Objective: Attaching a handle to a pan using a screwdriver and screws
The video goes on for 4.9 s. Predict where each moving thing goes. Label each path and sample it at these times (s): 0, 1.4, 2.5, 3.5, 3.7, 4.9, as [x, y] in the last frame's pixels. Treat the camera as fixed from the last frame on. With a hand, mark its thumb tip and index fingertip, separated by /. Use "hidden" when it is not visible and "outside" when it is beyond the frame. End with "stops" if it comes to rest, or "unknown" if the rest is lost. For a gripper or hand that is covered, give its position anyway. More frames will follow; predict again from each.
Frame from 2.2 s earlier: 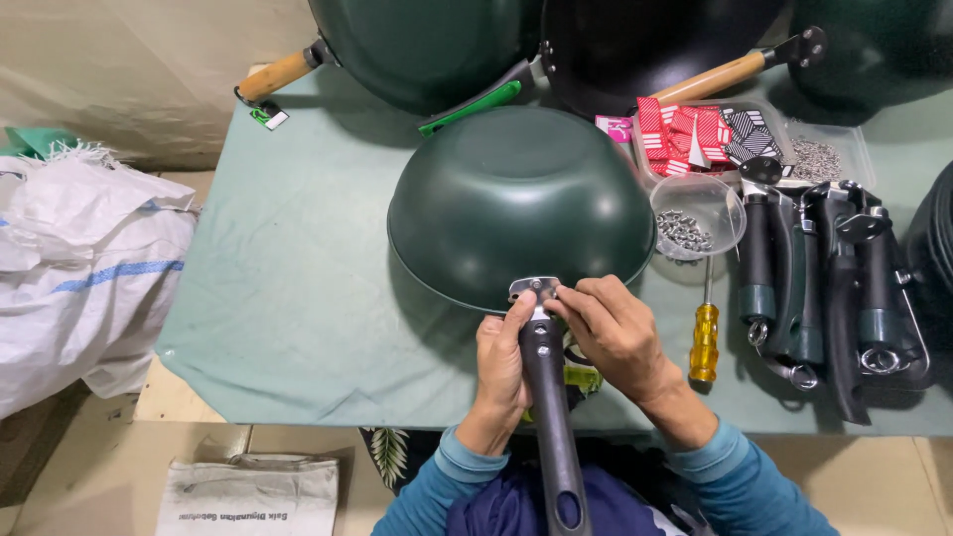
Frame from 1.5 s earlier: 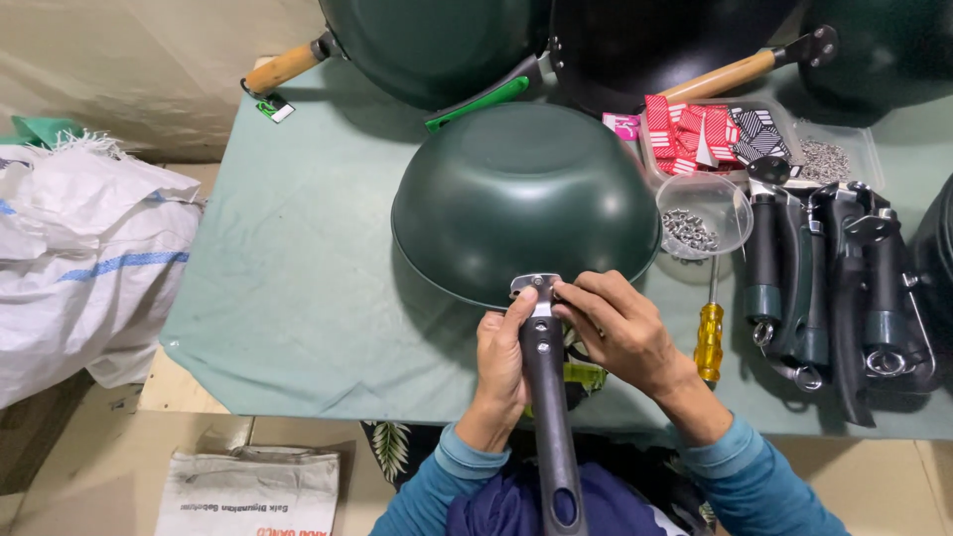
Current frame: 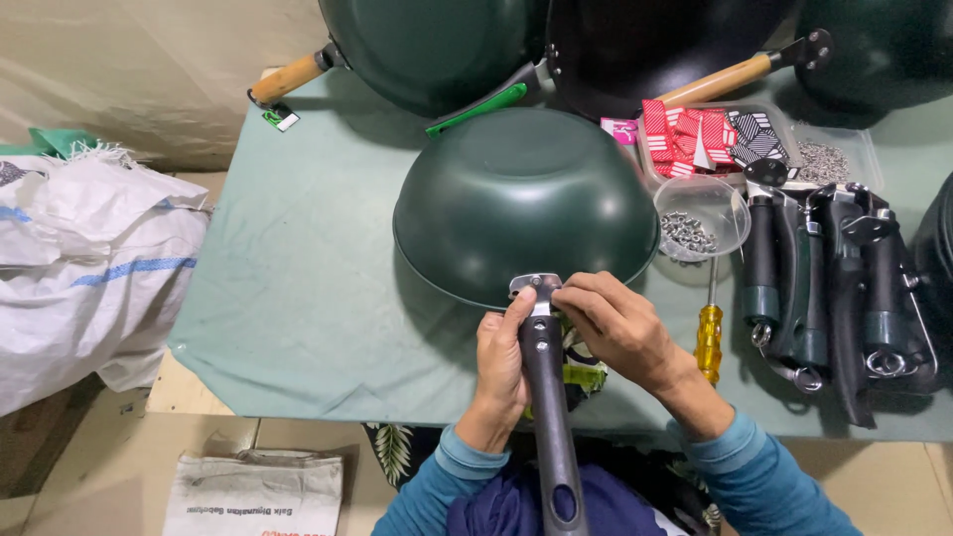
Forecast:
black pan handle with metal bracket: [549, 406] [538, 406] [530, 407] [572, 399] stops
small silver nut: hidden hidden hidden [613, 270] [573, 281] [563, 275]
left hand: [535, 292]/[540, 295] [516, 305]/[526, 320] [511, 319]/[514, 322] [539, 293]/[552, 315] [542, 293]/[548, 293] [541, 278]/[550, 289]
right hand: [560, 295]/[555, 293] [680, 239]/[679, 220] [686, 216]/[667, 215] [617, 275]/[626, 278] [577, 290]/[578, 291] [566, 276]/[562, 269]

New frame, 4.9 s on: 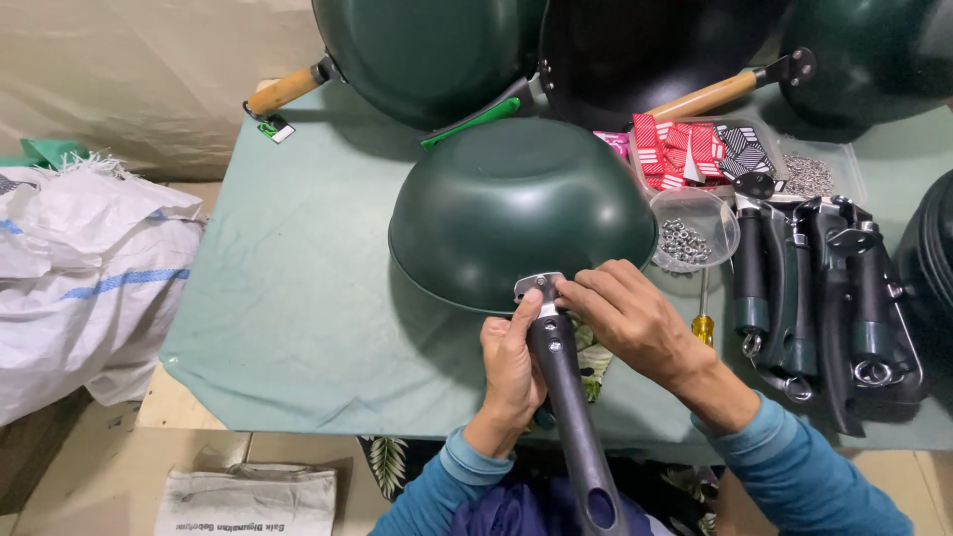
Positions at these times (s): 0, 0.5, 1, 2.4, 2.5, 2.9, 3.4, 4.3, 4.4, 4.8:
dark green wok pan: [521, 213] [521, 213] [522, 214] [522, 219] [523, 217] [522, 220] [520, 221] [516, 232] stops
black pan handle with metal bracket: [569, 405] [567, 404] [570, 403] [565, 414] [565, 413] [563, 415] [558, 418] [545, 431] stops
small silver nut: [560, 290] hidden hidden hidden hidden [560, 303] [559, 305] [547, 329] hidden hidden
left hand: [538, 292]/[546, 303] [535, 304]/[538, 312] [537, 300]/[544, 301] [536, 302]/[543, 308] [535, 312]/[540, 317] [532, 314]/[537, 316] [533, 314]/[538, 325] [525, 337]/[524, 331] stops
right hand: [562, 291]/[558, 284] [575, 288]/[566, 282] [578, 299]/[563, 302] [572, 299]/[556, 306] [573, 299]/[559, 304] [564, 297]/[553, 287] [609, 306]/[570, 313] [564, 329]/[555, 324] [553, 331]/[550, 331] [545, 334]/[549, 334]

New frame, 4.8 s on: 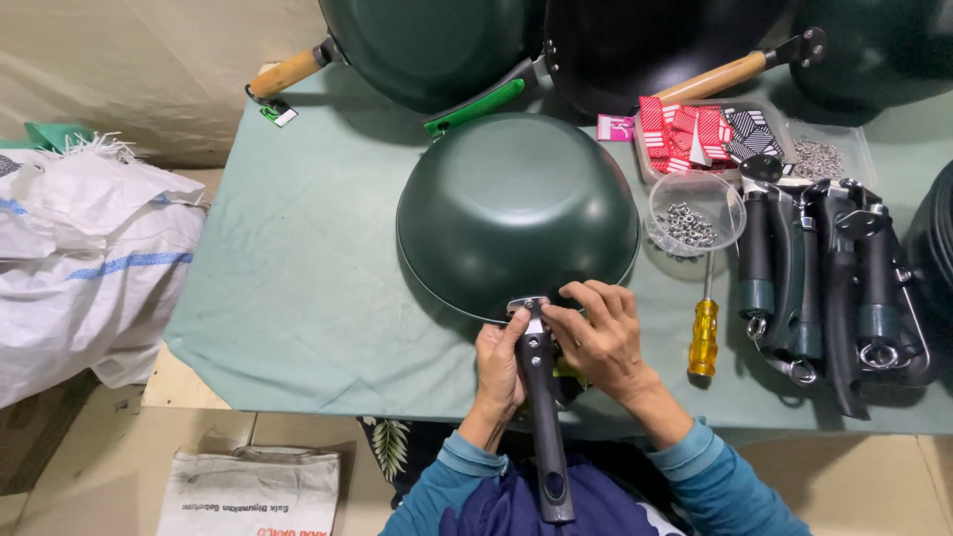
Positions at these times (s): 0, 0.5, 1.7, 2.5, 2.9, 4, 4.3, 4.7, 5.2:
small silver screw: hidden hidden hidden hidden hidden hidden [721, 206] [741, 201] [642, 233]
left hand: [529, 309]/[527, 303] [532, 309]/[527, 303] [621, 257]/[635, 250] [660, 185]/[658, 189] [681, 189]/[678, 198] [677, 190]/[675, 203] [679, 193]/[678, 207] [680, 188]/[679, 199] [646, 261]/[642, 253]
right hand: [545, 310]/[549, 309] [548, 311]/[556, 313] [668, 198]/[662, 197] [684, 187]/[686, 186] [721, 192]/[705, 188] [719, 211]/[715, 199] [725, 204]/[730, 198] [741, 205]/[749, 201] [652, 235]/[633, 242]

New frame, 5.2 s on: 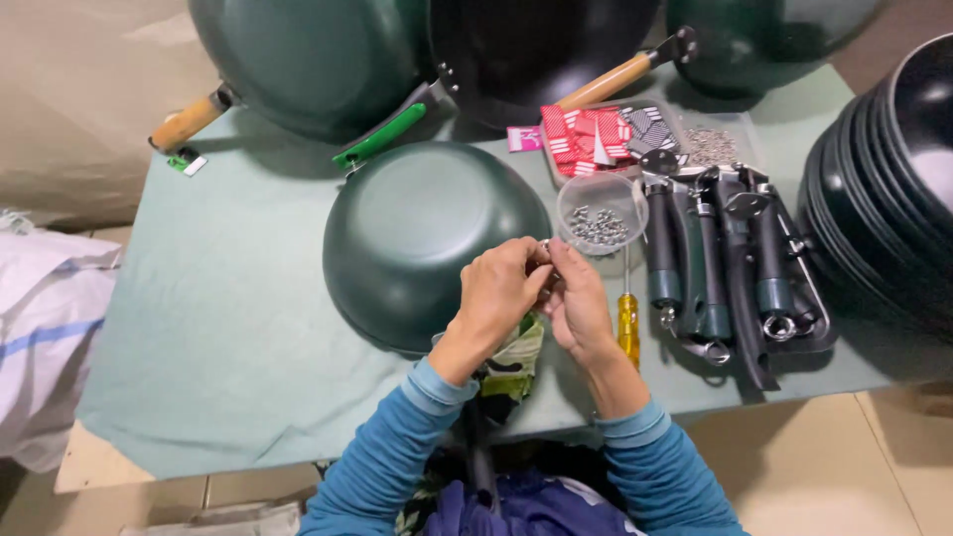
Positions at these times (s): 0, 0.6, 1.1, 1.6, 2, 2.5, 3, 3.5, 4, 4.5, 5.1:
dark green wok pan: [436, 246] [436, 246] [422, 243] [426, 227] [431, 222] [433, 222] [437, 224] [428, 226] [426, 227] [426, 223] [415, 226]
black pan handle with metal bracket: [478, 454] [478, 454] [457, 435] [499, 420] [501, 412] [497, 409] [494, 412] [483, 413] stops
small silver nut: hidden [464, 339] [460, 330] [487, 300] [490, 297] [487, 295] [486, 299] [476, 301] [475, 298] hidden hidden
small silver screw: [546, 243] [478, 336] [498, 355] [482, 334] [470, 320] [457, 303] [445, 306] hidden hidden hidden hidden
left hand: [549, 270]/[545, 263] [416, 362]/[425, 365] [426, 351]/[411, 339] [439, 314]/[429, 315] [440, 312]/[437, 321] [430, 309]/[426, 315] [432, 315]/[434, 321] [434, 317]/[434, 324] [433, 317]/[435, 323] [426, 310]/[432, 318] [420, 299]/[430, 310]
right hand: [556, 243]/[541, 252] [484, 330]/[476, 337] [510, 352]/[495, 354] [460, 332]/[460, 333] [471, 318]/[468, 319] [512, 372]/[506, 375] [491, 310]/[484, 312] [546, 314]/[536, 289] [487, 312]/[469, 310] [400, 328]/[405, 322] [399, 309]/[413, 314]

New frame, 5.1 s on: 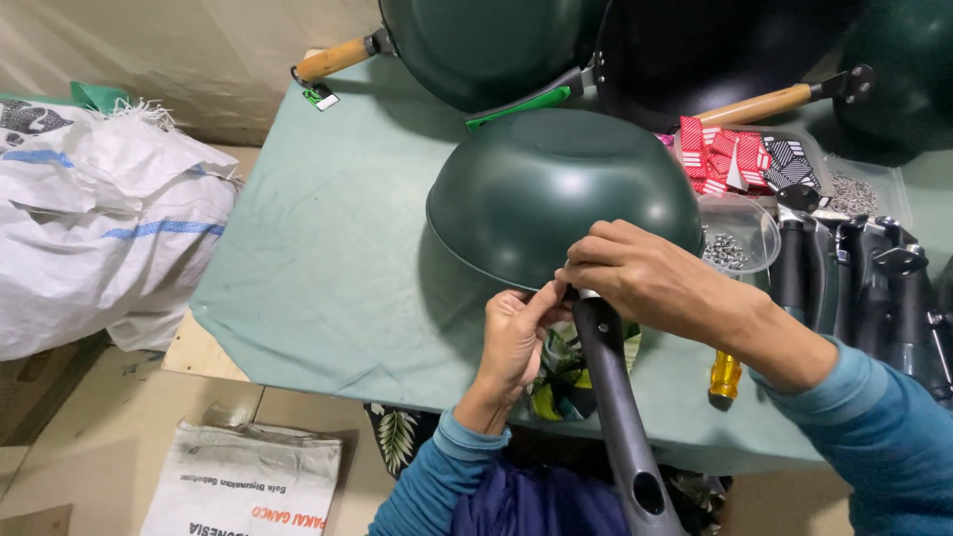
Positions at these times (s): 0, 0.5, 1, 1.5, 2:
black pan handle with metal bracket: [615, 396] [617, 395] [608, 399] [597, 403] [586, 404]
left hand: [567, 274]/[570, 286] [564, 282]/[570, 291] [559, 289]/[562, 297] [557, 294]/[559, 300] [548, 297]/[551, 302]
right hand: [568, 277]/[576, 285] [569, 278]/[584, 288] [610, 265]/[596, 286] [608, 271]/[569, 282] [612, 275]/[573, 289]

